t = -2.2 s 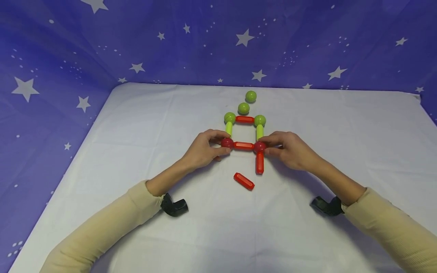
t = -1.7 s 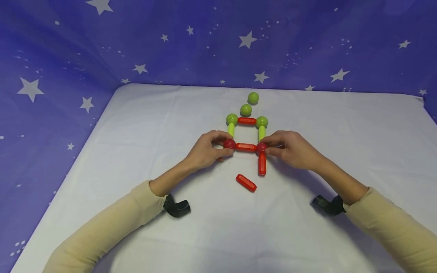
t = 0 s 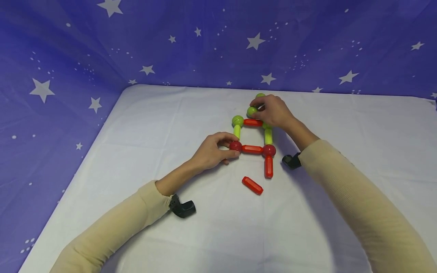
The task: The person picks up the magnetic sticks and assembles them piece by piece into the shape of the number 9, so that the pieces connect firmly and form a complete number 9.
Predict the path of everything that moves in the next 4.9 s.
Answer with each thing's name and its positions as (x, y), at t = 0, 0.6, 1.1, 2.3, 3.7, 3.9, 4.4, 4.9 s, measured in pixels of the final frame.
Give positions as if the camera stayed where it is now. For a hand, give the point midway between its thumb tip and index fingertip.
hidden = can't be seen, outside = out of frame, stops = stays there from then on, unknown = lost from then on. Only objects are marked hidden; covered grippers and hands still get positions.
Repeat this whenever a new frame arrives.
green magnetic ball: (253, 112) (253, 111) (259, 108) (261, 144) (269, 183) stops
right hand: (251, 110) (252, 109) (257, 108) (259, 145) (266, 187) stops

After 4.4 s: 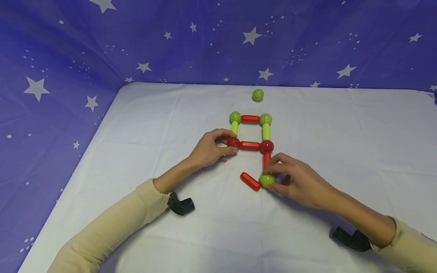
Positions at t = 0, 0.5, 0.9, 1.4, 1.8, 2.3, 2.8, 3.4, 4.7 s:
right hand: (265, 184) (265, 184) (265, 173) (260, 172) (259, 173) (262, 177) (264, 178) (264, 180) (268, 183)

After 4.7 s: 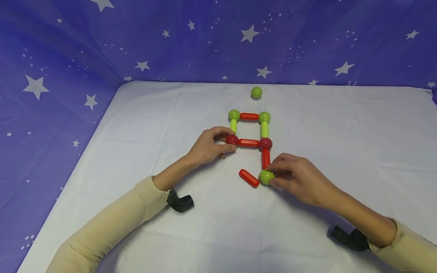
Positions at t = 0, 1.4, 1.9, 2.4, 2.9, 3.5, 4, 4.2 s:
red magnetic stick: (249, 178) (249, 179) (238, 177) (238, 177) (244, 173) (249, 176) stops
left hand: (234, 142) (249, 178) (236, 178) (239, 180) (243, 176) stops

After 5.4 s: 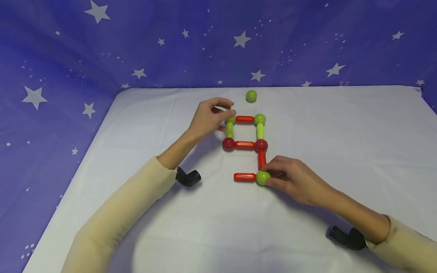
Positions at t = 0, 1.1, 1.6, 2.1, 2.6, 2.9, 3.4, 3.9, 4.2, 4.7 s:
green magnetic ball: (251, 96) (251, 96) (253, 96) (252, 97) (254, 91) (254, 97) (248, 112) (239, 124) (236, 133) (230, 145)
left hand: (235, 110) (252, 86) (254, 95) (253, 96) (256, 91) (255, 97) (251, 112) (242, 123) (238, 133) (231, 148)

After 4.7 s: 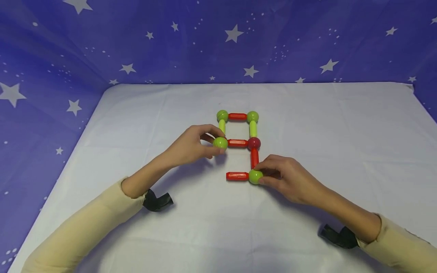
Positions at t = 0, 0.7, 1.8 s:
green magnetic ball: (220, 144) (216, 166) (219, 174)
left hand: (223, 146) (220, 169) (222, 177)

